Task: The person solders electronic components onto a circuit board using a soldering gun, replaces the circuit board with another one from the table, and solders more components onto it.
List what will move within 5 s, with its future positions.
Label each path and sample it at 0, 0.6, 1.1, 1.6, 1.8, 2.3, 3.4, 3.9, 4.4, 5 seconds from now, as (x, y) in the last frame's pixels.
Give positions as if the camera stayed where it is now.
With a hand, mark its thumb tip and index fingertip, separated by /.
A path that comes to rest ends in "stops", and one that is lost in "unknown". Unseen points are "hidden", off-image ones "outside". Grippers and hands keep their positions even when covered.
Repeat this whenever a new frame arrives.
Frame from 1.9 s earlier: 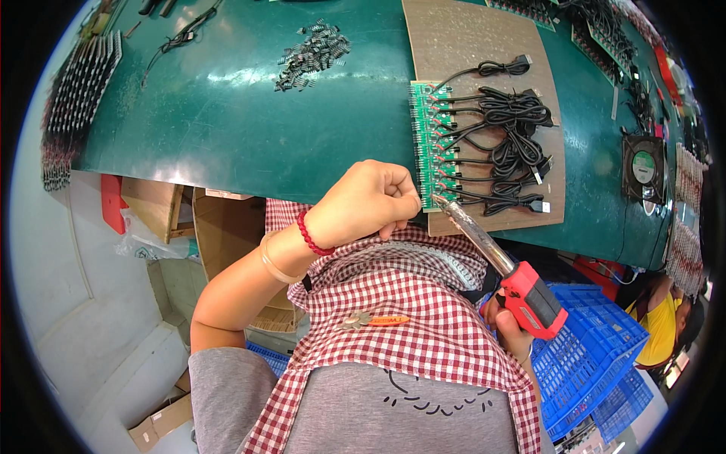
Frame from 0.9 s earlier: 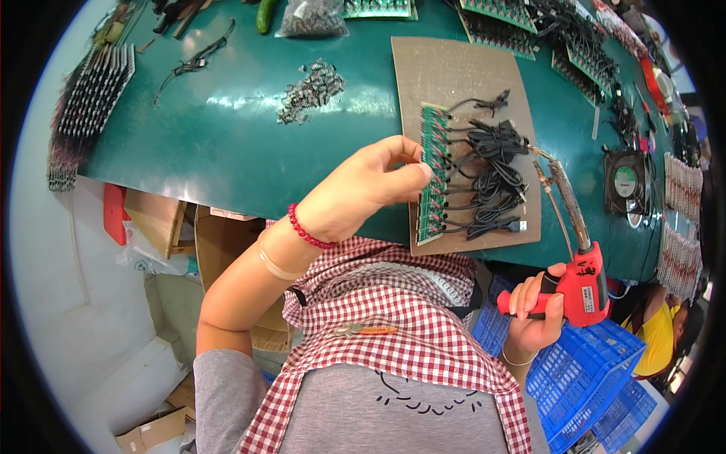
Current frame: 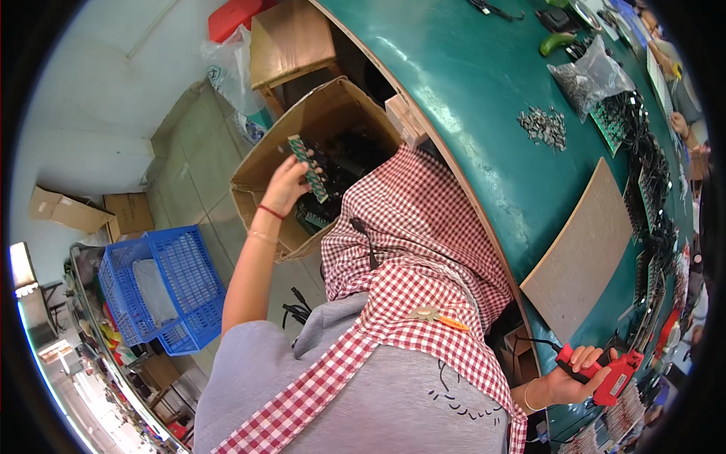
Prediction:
red soldering gun: (613, 378) (605, 387) (577, 413) (580, 414) (572, 427) (601, 414) (624, 322) (620, 367) (616, 367) (581, 314)
wide green circuit board with many USB cables: (644, 194) (644, 194) (648, 184) (681, 178) (694, 230) (586, 279) (561, 260) stops
left hand: (303, 165)/(310, 154) (402, 107)/(409, 122) (635, 182)/(631, 182) (682, 174)/(681, 178) (689, 213)/(689, 225) (574, 257)/(583, 252) (539, 225)/(531, 225) (542, 149)/(543, 145) (562, 226)/(563, 222) (548, 299)/(544, 297)
right hand: (607, 370)/(613, 349) (599, 384)/(604, 367) (574, 406)/(580, 394) (578, 406)/(584, 393) (570, 418)/(577, 407) (593, 412)/(603, 391) (614, 323)/(616, 305) (611, 368)/(614, 349) (599, 360)/(606, 345) (544, 309)/(568, 293)

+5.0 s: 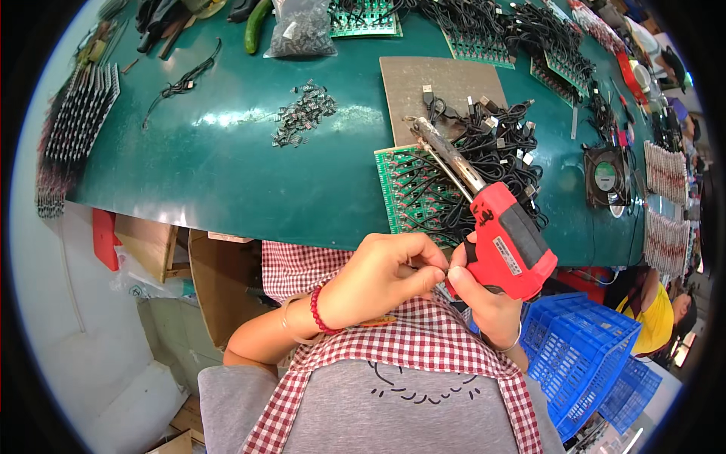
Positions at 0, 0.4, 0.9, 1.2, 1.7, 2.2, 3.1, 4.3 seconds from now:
red soldering gun: (504, 238) (522, 229) (499, 231) (494, 230) (493, 230) (497, 228) (503, 233) (584, 250)
small black pinned component: (446, 272) (412, 214) (380, 163) (380, 165) (380, 164) (381, 164) (381, 164) hidden
left hand: (442, 273)/(438, 271) (379, 195)/(380, 197) (375, 163)/(372, 170) (376, 166)/(373, 171) (376, 165)/(374, 171) (375, 166)/(373, 171) (376, 166)/(374, 171) (379, 161)/(373, 171)
right hand: (453, 276)/(467, 234) (484, 255)/(488, 224) (475, 259)/(474, 238) (469, 262)/(471, 240) (470, 261)/(472, 244) (472, 259)/(474, 241) (476, 263)/(478, 241) (559, 267)/(549, 239)

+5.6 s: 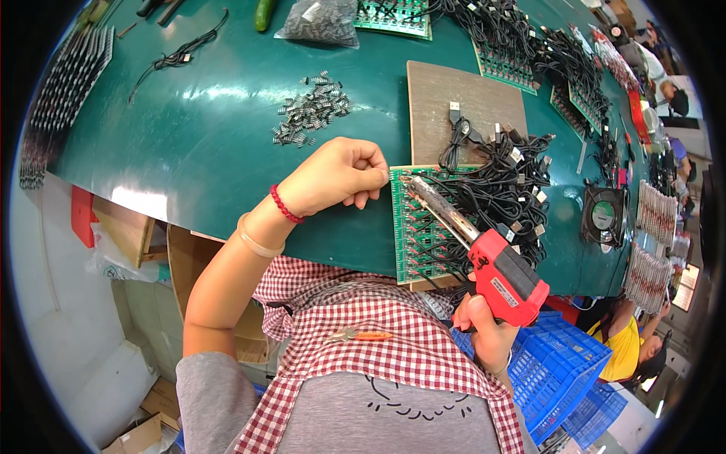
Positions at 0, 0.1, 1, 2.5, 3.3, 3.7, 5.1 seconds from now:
red soldering gun: (500, 272) (498, 270) (508, 279) (488, 267) (466, 260) (435, 262) (491, 276)
small black pinned component: hidden hidden hidden hidden (434, 309) hidden (392, 186)
left hand: (386, 177)/(381, 183) (386, 177)/(382, 183) (364, 169)/(360, 172) (340, 196)/(340, 196) (413, 305)/(413, 289) (398, 298)/(396, 292) (388, 187)/(382, 193)
right hand: (472, 299)/(475, 273) (469, 297)/(473, 271) (474, 299)/(478, 275) (442, 300)/(437, 291) (423, 298)/(430, 279) (410, 299)/(424, 270) (463, 300)/(462, 288)

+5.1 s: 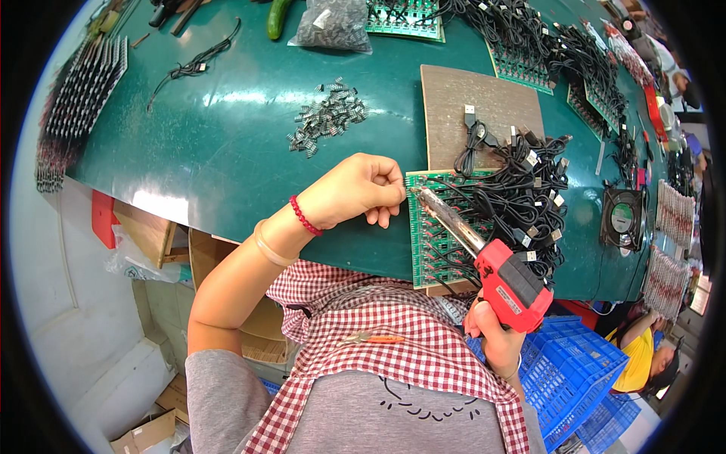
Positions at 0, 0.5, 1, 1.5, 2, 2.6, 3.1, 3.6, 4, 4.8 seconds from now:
red soldering gun: (507, 281) (508, 282) (509, 289) (511, 290) (527, 292) (513, 291) (487, 279) (546, 239) (574, 269) (583, 288)
left hand: (404, 193)/(398, 198) (403, 195)/(397, 201) (402, 195)/(398, 199) (403, 196)/(398, 202) (366, 172)/(356, 169) (332, 134)/(323, 130) (437, 303)/(434, 297) (348, 184)/(349, 182) (412, 244)/(411, 245) (380, 248)/(378, 244)
right hand: (478, 305)/(477, 294) (479, 307)/(482, 288) (479, 313)/(476, 312) (479, 315)/(483, 294) (492, 312)/(494, 291) (482, 316)/(486, 297) (443, 318)/(458, 291) (491, 263)/(512, 229) (523, 282)/(543, 250) (534, 297)/(553, 267)

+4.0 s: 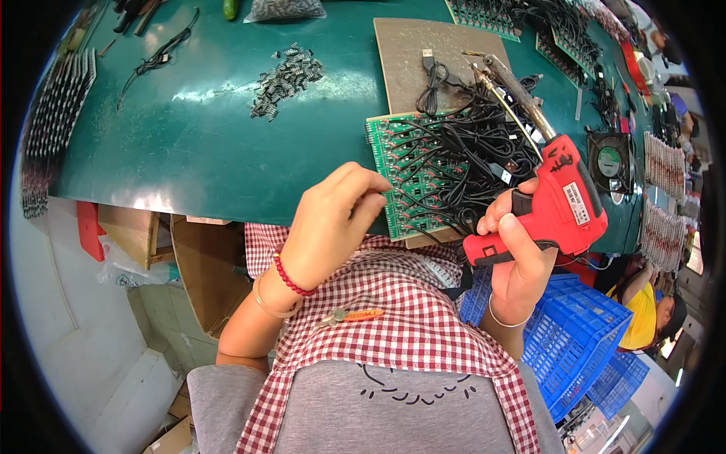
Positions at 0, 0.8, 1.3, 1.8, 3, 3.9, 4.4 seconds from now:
red soldering gun: (564, 199) (577, 220) (579, 252) (571, 279) (600, 285) (576, 251) (531, 247)
small black pinned component: hidden hidden hidden hidden hidden (417, 229) (456, 261)
left hand: (382, 191)/(381, 193) (351, 202)/(349, 199) (359, 228)/(361, 219) (410, 226)/(412, 209) (285, 102)/(273, 101) (404, 233)/(408, 225) (445, 255)/(450, 244)
right hand: (509, 217)/(526, 183) (524, 235)/(540, 200) (533, 258)/(550, 226) (538, 277)/(550, 253) (563, 281)/(580, 254) (514, 272)/(535, 227) (463, 273)/(489, 227)

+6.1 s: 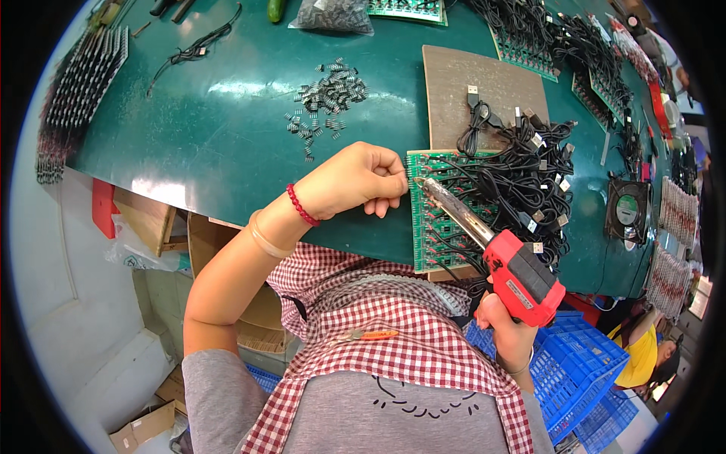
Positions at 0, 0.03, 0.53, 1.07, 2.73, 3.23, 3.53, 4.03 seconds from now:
right hand: (487, 300)/(492, 277) (487, 300)/(493, 278) (489, 302)/(492, 283) (489, 305)/(489, 315) (487, 305)/(492, 285) (491, 305)/(496, 286) (485, 306)/(490, 287) (493, 302)/(499, 282)

